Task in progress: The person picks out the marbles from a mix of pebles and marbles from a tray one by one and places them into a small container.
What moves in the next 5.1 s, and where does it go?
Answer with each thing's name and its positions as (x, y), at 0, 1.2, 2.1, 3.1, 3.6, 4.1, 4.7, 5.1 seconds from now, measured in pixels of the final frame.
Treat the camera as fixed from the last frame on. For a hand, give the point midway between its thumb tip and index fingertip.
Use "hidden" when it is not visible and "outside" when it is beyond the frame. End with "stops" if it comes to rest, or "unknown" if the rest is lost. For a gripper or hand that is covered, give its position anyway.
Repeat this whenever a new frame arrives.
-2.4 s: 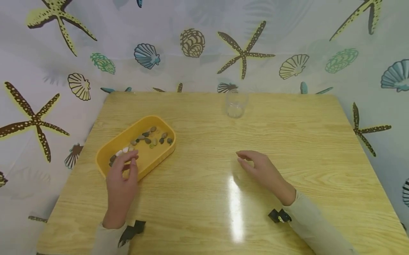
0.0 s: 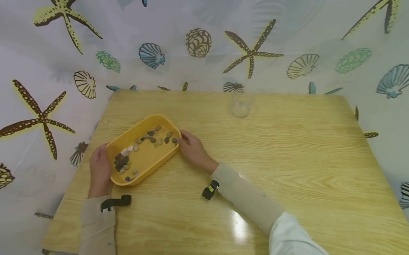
yellow plastic tray: (143, 150) (162, 148) (190, 147) (221, 160) (231, 166) stops
left hand: (113, 143) (133, 137) (160, 134) (191, 158) (203, 169) (202, 157) (219, 122) (234, 126)
right hand: (179, 134) (198, 138) (224, 141) (256, 138) (257, 135) (260, 138) (262, 155) (260, 154)

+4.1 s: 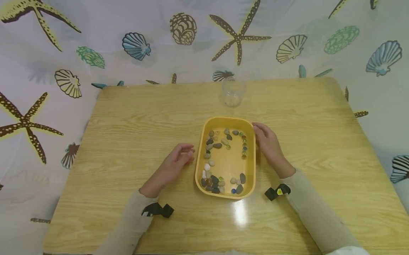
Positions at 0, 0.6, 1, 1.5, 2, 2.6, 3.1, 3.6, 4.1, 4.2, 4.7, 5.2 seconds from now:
yellow plastic tray: (226, 157) (226, 158) (226, 157) (227, 156) (224, 156) (222, 157) (215, 158) (214, 161) (217, 161) (217, 160) (218, 157) (221, 153)
left hand: (195, 148) (210, 113) (225, 115) (223, 116) (202, 120) (189, 129) (179, 137) (177, 144) (179, 144) (179, 142) (190, 131) (192, 129)
right hand: (251, 126) (254, 142) (252, 141) (251, 140) (237, 131) (236, 130) (250, 142) (247, 140) (245, 134) (245, 133) (243, 127) (243, 123)

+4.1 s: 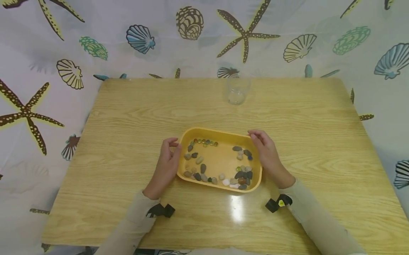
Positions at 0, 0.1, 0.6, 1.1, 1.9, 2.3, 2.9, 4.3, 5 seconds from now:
yellow plastic tray: (219, 159) (220, 159) (220, 155) (224, 151) stops
left hand: (182, 141) (182, 139) (193, 128) stops
right hand: (249, 133) (249, 132) (246, 126) stops

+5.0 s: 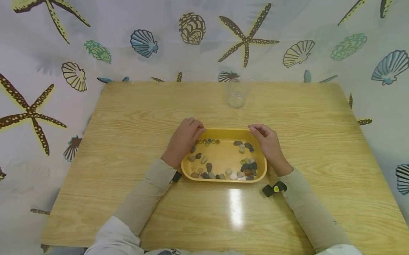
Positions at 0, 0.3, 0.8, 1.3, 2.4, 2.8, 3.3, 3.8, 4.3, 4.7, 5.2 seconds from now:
yellow-green glass marble: (243, 161) (243, 161) (243, 161) (243, 161) hidden hidden hidden (235, 148) (241, 139) (249, 124) (256, 101)
right hand: (249, 128) (249, 128) (249, 128) (248, 135) (243, 160) (241, 160) (240, 161) (235, 150) (241, 139) (249, 125) (255, 104)

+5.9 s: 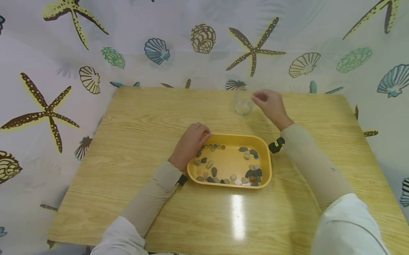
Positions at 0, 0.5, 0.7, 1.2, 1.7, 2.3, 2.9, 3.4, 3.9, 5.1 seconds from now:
right hand: (251, 98) (250, 98) (250, 99) (251, 99) (252, 108) (244, 124) (231, 137) (226, 142) (225, 147) (225, 147)

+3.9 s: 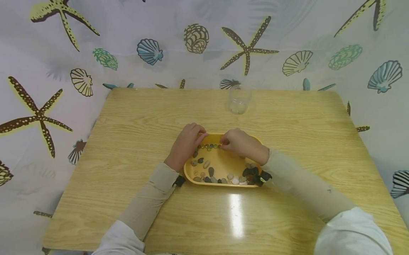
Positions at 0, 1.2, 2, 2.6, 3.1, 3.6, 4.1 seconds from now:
amber glass marble: (219, 147) (219, 146) (220, 142) (220, 139) (228, 129) (239, 112) (248, 102)
right hand: (221, 146) (221, 146) (221, 148) (221, 139) (229, 130) (239, 113) (248, 104)

